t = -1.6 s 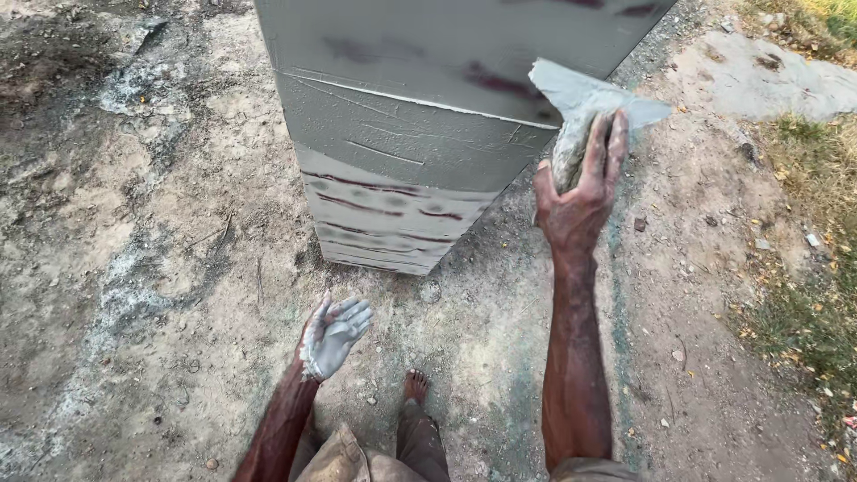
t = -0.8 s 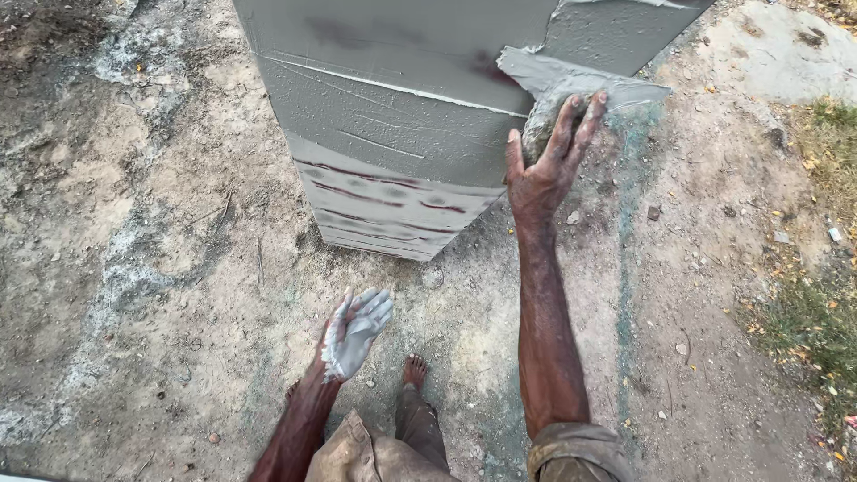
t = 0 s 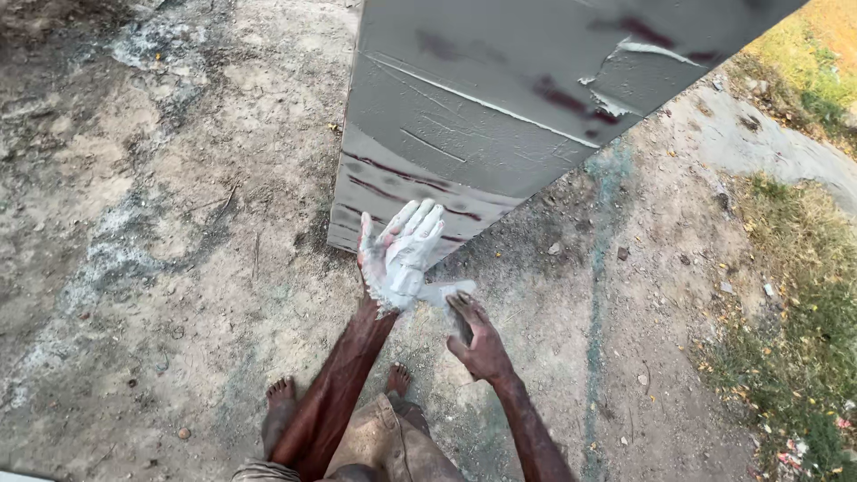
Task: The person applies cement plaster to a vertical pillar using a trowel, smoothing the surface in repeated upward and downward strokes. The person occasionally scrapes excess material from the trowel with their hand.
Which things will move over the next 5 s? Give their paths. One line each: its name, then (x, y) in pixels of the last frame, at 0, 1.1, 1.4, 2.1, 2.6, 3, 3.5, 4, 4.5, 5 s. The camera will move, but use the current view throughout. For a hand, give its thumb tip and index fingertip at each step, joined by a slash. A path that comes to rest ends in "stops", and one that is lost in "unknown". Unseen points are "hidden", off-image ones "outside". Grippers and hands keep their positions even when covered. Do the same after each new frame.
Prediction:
T-shaped plastering trowel: (451, 300) (629, 99) (615, 94) (691, 234) (461, 311) (530, 289) (629, 230) (629, 85) (650, 124) (486, 333)
left hand: (364, 220)/(408, 205) (325, 306)/(366, 296) (329, 316)/(370, 306) (425, 260)/(461, 255) (417, 243)/(459, 238) (396, 239)/(440, 232) (376, 242)/(431, 232) (347, 305)/(387, 294) (353, 290)/(393, 279) (340, 263)/(405, 253)
right hand: (454, 327)/(468, 286) (631, 150)/(615, 113) (622, 145)/(599, 108) (684, 272)/(686, 221) (470, 346)/(480, 300) (526, 321)/(509, 289) (612, 266)/(637, 225) (640, 135)/(619, 101) (645, 190)/(641, 139) (501, 346)/(472, 327)

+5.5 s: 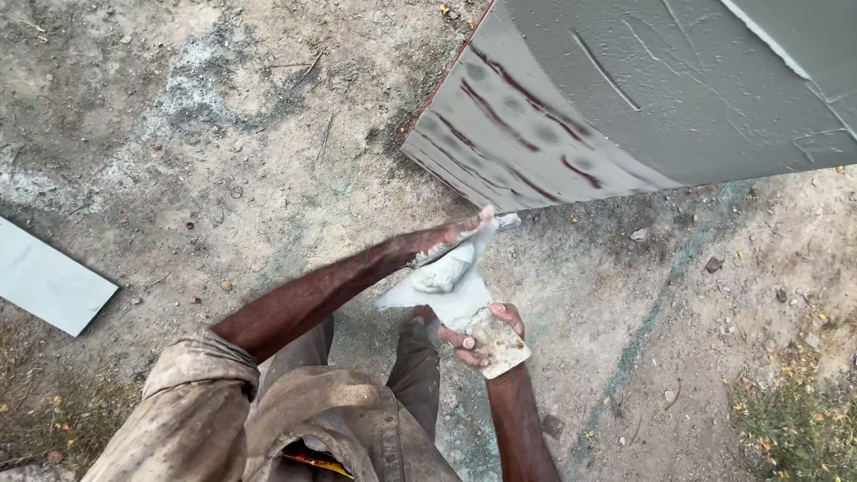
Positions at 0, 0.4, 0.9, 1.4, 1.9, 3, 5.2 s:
T-shaped plastering trowel: (462, 297) (578, 114) (584, 17) (620, 88) (721, 210) (522, 242) (715, 79)
left hand: (471, 205)/(495, 218) (366, 221)/(394, 221) (343, 279)/(367, 278) (361, 277)/(381, 276) (403, 278)/(419, 282) (403, 162)/(447, 155) (363, 191)/(411, 191)
right hand: (501, 318)/(459, 292) (555, 184)/(599, 131) (610, 71)/(583, 28) (618, 138)/(608, 98) (694, 247)/(706, 217) (505, 272)/(522, 240) (667, 164)/(728, 91)

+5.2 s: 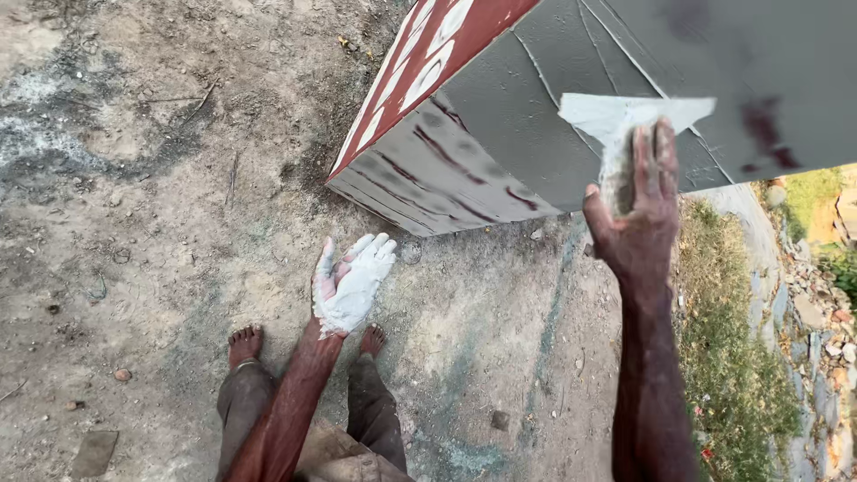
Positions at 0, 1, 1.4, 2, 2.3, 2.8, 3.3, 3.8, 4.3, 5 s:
T-shaped plastering trowel: (629, 131) (647, 83) (720, 194) (469, 305) (471, 324) (452, 342) (527, 319) (456, 333) (456, 349) (610, 191)
left hand: (325, 240)/(372, 233) (331, 274)/(367, 265) (392, 271)/(425, 270) (423, 247)/(464, 247) (405, 224)/(445, 230) (463, 280)/(460, 259) (426, 208)/(451, 224) (431, 236)/(465, 236) (483, 201)/(483, 216) (377, 281)/(388, 293)
right hand: (599, 192)/(644, 142) (625, 145)/(634, 96) (695, 241)/(712, 201) (468, 346)/(483, 300) (467, 345)/(470, 308) (487, 354)/(455, 357) (525, 353)/(500, 317) (453, 368)/(466, 322) (470, 367)/(457, 325) (567, 192)/(627, 189)

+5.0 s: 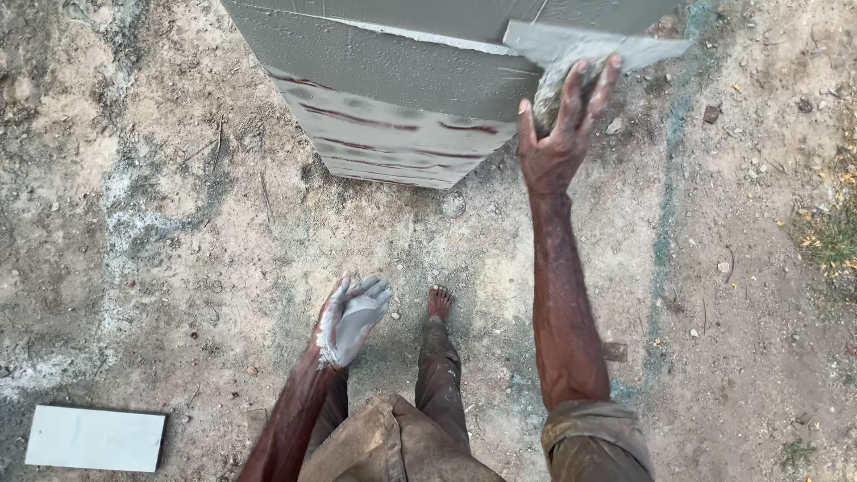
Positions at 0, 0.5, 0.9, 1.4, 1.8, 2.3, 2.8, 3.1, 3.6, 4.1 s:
T-shaped plastering trowel: (578, 64) (461, 270) (520, 244) outside outside outside (654, 160) (444, 267) (395, 269) (341, 334)
left hand: (345, 272)/(380, 274) (412, 175)/(460, 169) (333, 201)/(379, 187) (289, 304)/(315, 290) (281, 321)/(303, 310) (307, 294)/(332, 282) (448, 191)/(494, 198) (390, 217)/(438, 202) (323, 201)/(390, 190) (256, 194)/(330, 159)
right hand: (528, 89)/(592, 53) (450, 303)/(473, 253) (502, 271)/(530, 235) (449, 15)/outside outside (625, 39)/outside (651, 208)/(655, 144) (458, 314)/(460, 258) (420, 287)/(407, 269) (394, 340)/(347, 343)

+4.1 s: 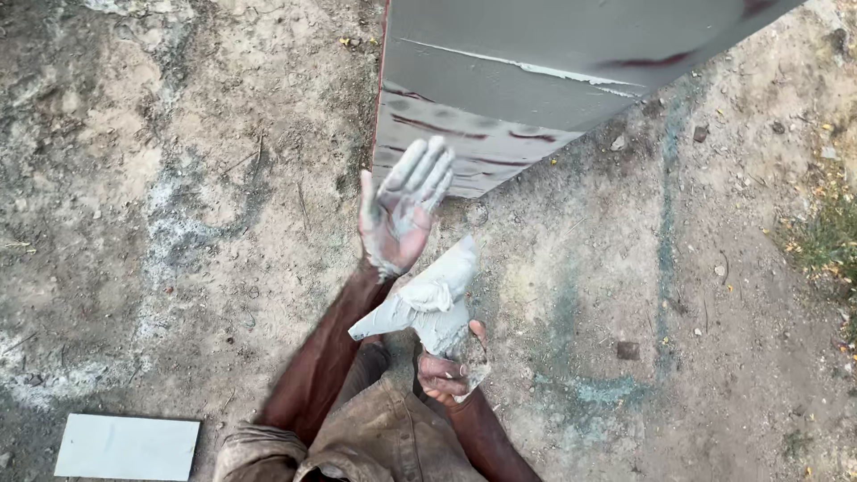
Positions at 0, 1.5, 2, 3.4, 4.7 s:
T-shaped plastering trowel: (435, 315) (439, 230) (412, 241) (472, 30) (498, 195)
left hand: (387, 188)/(440, 161) (368, 199)/(403, 187) (379, 167)/(406, 162) (406, 196)/(427, 200) (448, 167)/(479, 155)
right hand: (479, 320)/(445, 320) (450, 233)/(434, 220) (420, 252)/(415, 229) (512, 67)/(482, 46) (500, 213)/(500, 183)

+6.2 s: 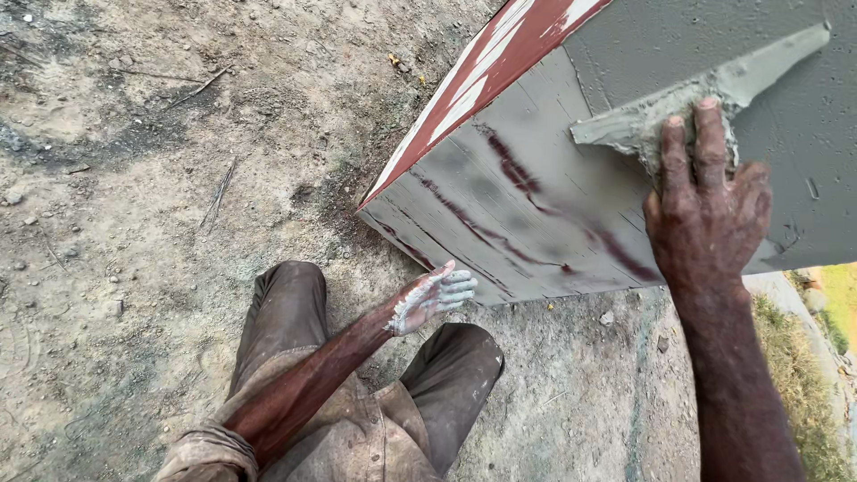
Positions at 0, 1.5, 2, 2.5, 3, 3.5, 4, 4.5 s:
T-shaped plastering trowel: (694, 114) (381, 321) (370, 359) (360, 364) (388, 302) (415, 306) (504, 315) outside
left hand: (455, 257)/(478, 271) (344, 239)/(419, 241) (303, 306)/(366, 307) (286, 311)/(345, 314) (331, 270)/(379, 280) (332, 190)/(393, 186) (404, 189)/(475, 207) (388, 197)/(448, 208)
right hand: (669, 186)/(678, 134) (437, 351)/(461, 301) outside outside (365, 355)/(412, 299) (440, 299)/(418, 237) (517, 338)/(491, 300) outside

